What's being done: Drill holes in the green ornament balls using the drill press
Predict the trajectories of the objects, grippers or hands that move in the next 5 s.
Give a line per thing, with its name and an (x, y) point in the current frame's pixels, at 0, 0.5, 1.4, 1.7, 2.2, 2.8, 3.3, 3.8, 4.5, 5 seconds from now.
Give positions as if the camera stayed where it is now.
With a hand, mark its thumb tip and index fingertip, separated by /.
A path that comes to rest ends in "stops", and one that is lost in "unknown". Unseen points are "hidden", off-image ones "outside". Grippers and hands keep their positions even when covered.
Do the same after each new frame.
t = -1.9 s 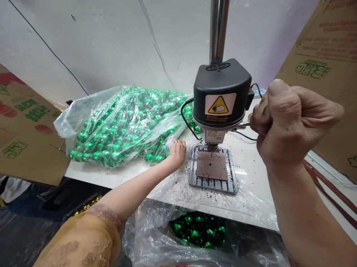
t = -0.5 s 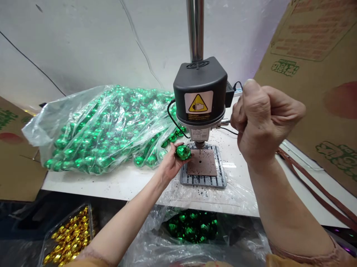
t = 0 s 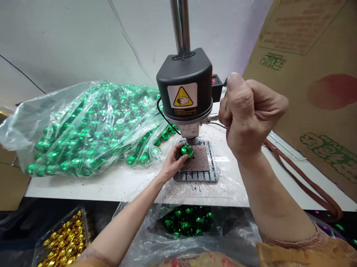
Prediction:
metal drill press feed lever: (216, 116) (215, 117) (214, 121) (215, 123) (216, 128) (214, 122) (212, 120) (213, 120) stops
shiny green ornament ball: (187, 152) (193, 155) (194, 155) (194, 155) (193, 156) (190, 220) hidden hidden hidden hidden
shiny green ornament ball: hidden hidden hidden hidden hidden hidden (164, 133) (169, 133) (190, 151) (193, 155)
left hand: (189, 154)/(185, 144) (198, 161)/(192, 148) (199, 160)/(193, 148) (199, 161)/(193, 149) (199, 160)/(193, 148) (198, 234)/(193, 207) (168, 136)/(167, 130) (171, 133)/(167, 129) (191, 153)/(188, 144) (199, 160)/(192, 148)
right hand: (232, 74)/(232, 117) (236, 64)/(233, 117) (230, 123)/(234, 149) (226, 132)/(240, 153) (218, 144)/(235, 162) (230, 88)/(234, 126) (228, 90)/(229, 129) (229, 94)/(230, 131) (229, 94)/(232, 131) (228, 94)/(233, 131)

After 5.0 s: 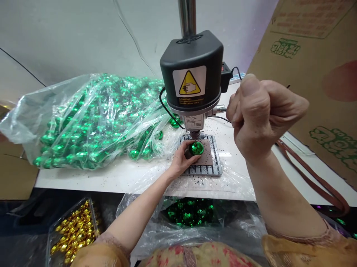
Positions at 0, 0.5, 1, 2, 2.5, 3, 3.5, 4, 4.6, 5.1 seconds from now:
shiny green ornament ball: (196, 149) (197, 150) (197, 150) (196, 149) (188, 184) (180, 167) (192, 220) hidden hidden hidden
shiny green ornament ball: hidden hidden hidden hidden hidden hidden hidden hidden (178, 145) (190, 146)
left hand: (202, 155)/(195, 142) (201, 155)/(195, 142) (201, 155)/(195, 142) (201, 155)/(195, 142) (192, 195)/(188, 176) (189, 177)/(176, 163) (198, 226)/(202, 208) (165, 137)/(168, 135) (174, 141)/(176, 137) (193, 147)/(187, 140)
right hand: (242, 77)/(243, 121) (244, 105)/(240, 139) (236, 120)/(242, 146) (241, 80)/(241, 124) (246, 52)/(239, 103) (247, 51)/(236, 103) (243, 66)/(238, 112) (240, 71)/(237, 114) (242, 69)/(239, 114) (246, 65)/(240, 113)

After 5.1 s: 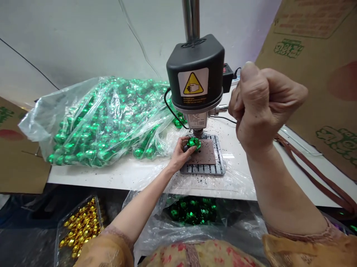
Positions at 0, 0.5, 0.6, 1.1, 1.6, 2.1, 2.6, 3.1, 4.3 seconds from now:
shiny green ornament ball: (194, 145) (195, 144) (195, 144) (200, 148) (200, 148) (200, 148) (200, 148) (200, 148) hidden
left hand: (196, 146)/(190, 139) (198, 146)/(193, 138) (198, 145)/(193, 138) (205, 154)/(198, 141) stops
right hand: (245, 65)/(240, 111) (244, 65)/(241, 111) (243, 61)/(240, 109) (232, 40)/(240, 90) (241, 93)/(241, 132) (242, 107)/(238, 141) (234, 123)/(243, 145) (237, 92)/(240, 128) (240, 65)/(243, 108)

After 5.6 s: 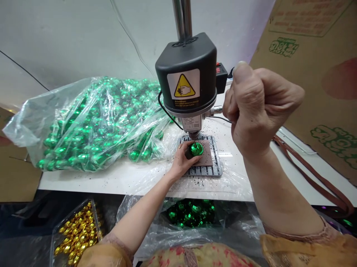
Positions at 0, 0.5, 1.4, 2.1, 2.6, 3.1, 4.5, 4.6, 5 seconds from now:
metal drill press feed lever: (220, 111) (220, 114) (222, 119) (217, 110) (216, 111) (218, 109) (219, 112) stops
shiny green ornament ball: (196, 150) (197, 150) (197, 149) (188, 166) hidden hidden hidden hidden hidden
shiny green ornament ball: hidden hidden hidden hidden hidden (169, 132) (190, 145) (191, 145) (195, 148)
left hand: (201, 156)/(196, 142) (201, 156)/(196, 143) (202, 155)/(196, 143) (192, 176)/(188, 161) (168, 142)/(174, 139) (173, 136)/(174, 130) (192, 149)/(187, 139) (194, 149)/(188, 138) (198, 154)/(192, 141)
right hand: (234, 62)/(238, 114) (239, 106)/(237, 139) (223, 135)/(242, 154) (234, 59)/(234, 107) (239, 60)/(229, 108) (235, 66)/(233, 111) (239, 59)/(237, 113) (239, 58)/(237, 114) (235, 59)/(234, 112)

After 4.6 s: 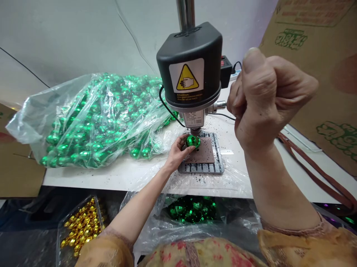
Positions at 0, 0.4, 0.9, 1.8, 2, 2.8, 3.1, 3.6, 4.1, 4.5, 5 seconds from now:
metal drill press feed lever: (224, 104) (225, 104) (223, 101) (223, 110) (223, 112) (222, 106) (221, 106) (220, 106) (222, 105) stops
shiny green ornament ball: (192, 142) (197, 145) (198, 146) (199, 147) (198, 147) (197, 147) (195, 208) hidden hidden hidden hidden
shiny green ornament ball: hidden hidden hidden hidden hidden hidden hidden hidden hidden (171, 134) (183, 144)
left hand: (195, 146)/(190, 135) (200, 151)/(193, 139) (203, 151)/(196, 140) (204, 152)/(195, 141) (204, 152)/(195, 141) (203, 151)/(193, 142) (203, 220)/(198, 203) (169, 136)/(175, 133) (164, 131)/(165, 127) (173, 132)/(172, 126) (184, 140)/(182, 137)

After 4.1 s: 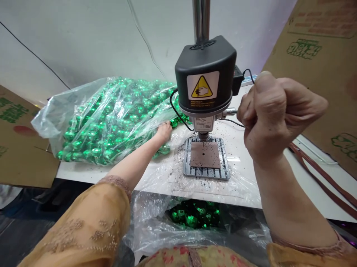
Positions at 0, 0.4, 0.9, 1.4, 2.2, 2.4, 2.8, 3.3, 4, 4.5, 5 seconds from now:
metal drill press feed lever: (234, 112) (234, 111) (235, 112) (237, 113) (239, 112) (237, 110) (237, 111) (236, 115) (235, 120) (234, 113) (230, 115)
shiny green ornament ball: hidden (179, 136) (190, 147) (196, 149) (200, 147) (201, 148) (204, 151) (205, 151) (204, 151) (198, 158) hidden
left hand: (171, 133)/(172, 130) (180, 134)/(179, 128) (191, 143)/(189, 140) (198, 149)/(196, 142) (203, 148)/(198, 141) (205, 152)/(200, 142) (208, 154)/(203, 143) (209, 155)/(203, 143) (210, 155)/(203, 144) (204, 161)/(194, 151) (171, 228)/(181, 224)
right hand: (254, 78)/(250, 121) (256, 80)/(250, 122) (257, 81)/(249, 122) (256, 83)/(253, 125) (253, 57)/(250, 109) (253, 40)/(251, 97) (254, 69)/(248, 116) (252, 111)/(249, 144) (235, 135)/(252, 157) (253, 75)/(250, 119) (257, 79)/(253, 122)

